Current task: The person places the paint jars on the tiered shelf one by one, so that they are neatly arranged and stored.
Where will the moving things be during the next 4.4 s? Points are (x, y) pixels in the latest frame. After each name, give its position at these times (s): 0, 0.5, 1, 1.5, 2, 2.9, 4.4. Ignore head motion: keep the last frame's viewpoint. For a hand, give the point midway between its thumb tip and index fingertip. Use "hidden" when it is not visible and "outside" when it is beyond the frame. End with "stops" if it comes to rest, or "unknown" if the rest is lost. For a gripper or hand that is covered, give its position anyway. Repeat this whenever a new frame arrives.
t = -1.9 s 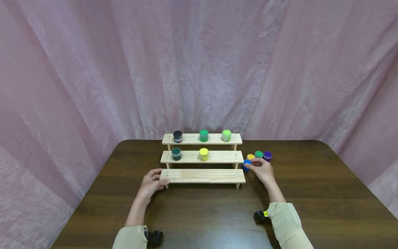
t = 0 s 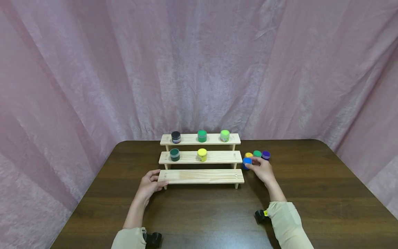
blue paint jar: (247, 163) (248, 161) (250, 159) (253, 155) (251, 153) (245, 150) (227, 154)
right hand: (245, 161) (247, 158) (249, 156) (251, 152) (250, 150) (243, 147) (226, 152)

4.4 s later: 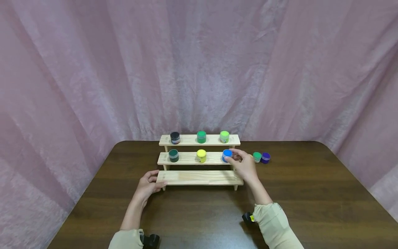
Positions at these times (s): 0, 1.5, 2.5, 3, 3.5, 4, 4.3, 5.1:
right hand: (226, 153) (258, 149) (263, 154) (263, 154) (263, 156) (263, 157) (263, 157) (265, 151)

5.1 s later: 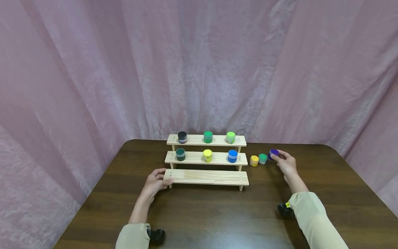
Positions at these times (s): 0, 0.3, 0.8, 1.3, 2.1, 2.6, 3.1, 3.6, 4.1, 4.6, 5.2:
purple paint jar: (274, 154) (271, 151) (264, 146) (251, 145) (234, 147) (224, 152) (213, 158) (198, 166) (187, 169) (182, 174) (180, 174)
right hand: (271, 153) (270, 149) (262, 144) (249, 143) (232, 145) (222, 150) (210, 156) (196, 164) (185, 167) (179, 172) (178, 173)

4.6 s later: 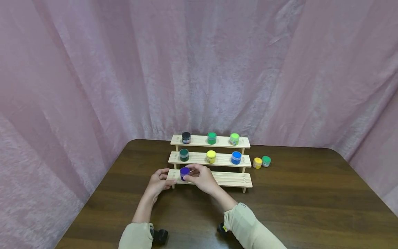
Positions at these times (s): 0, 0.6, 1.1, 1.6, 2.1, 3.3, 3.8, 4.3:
right hand: (183, 172) (181, 173) (183, 173) (190, 168) (205, 159) (248, 150) (256, 155) (268, 156)

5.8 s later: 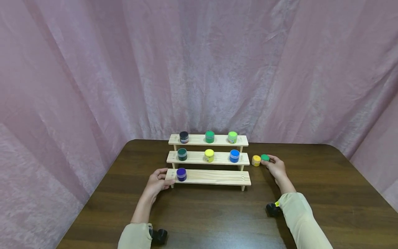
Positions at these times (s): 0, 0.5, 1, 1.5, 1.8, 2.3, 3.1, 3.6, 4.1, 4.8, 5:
green-lidded paint jar: (265, 160) (267, 158) (268, 155) (265, 152) (263, 151) (258, 150) (245, 152) (239, 156) (232, 159) (221, 164) (219, 165)
right hand: (261, 158) (265, 157) (266, 153) (263, 150) (261, 148) (256, 148) (242, 151) (236, 154) (229, 157) (218, 162) (216, 163)

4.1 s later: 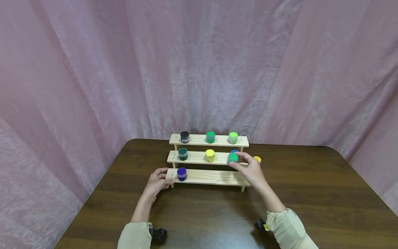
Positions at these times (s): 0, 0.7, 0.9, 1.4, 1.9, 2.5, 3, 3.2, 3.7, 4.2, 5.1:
green-lidded paint jar: (233, 160) (222, 164) (220, 166) (214, 169) (210, 173) stops
right hand: (229, 158) (219, 162) (217, 164) (211, 167) (207, 171) (207, 172) (208, 171) (209, 171) (212, 168) (219, 164) (231, 156)

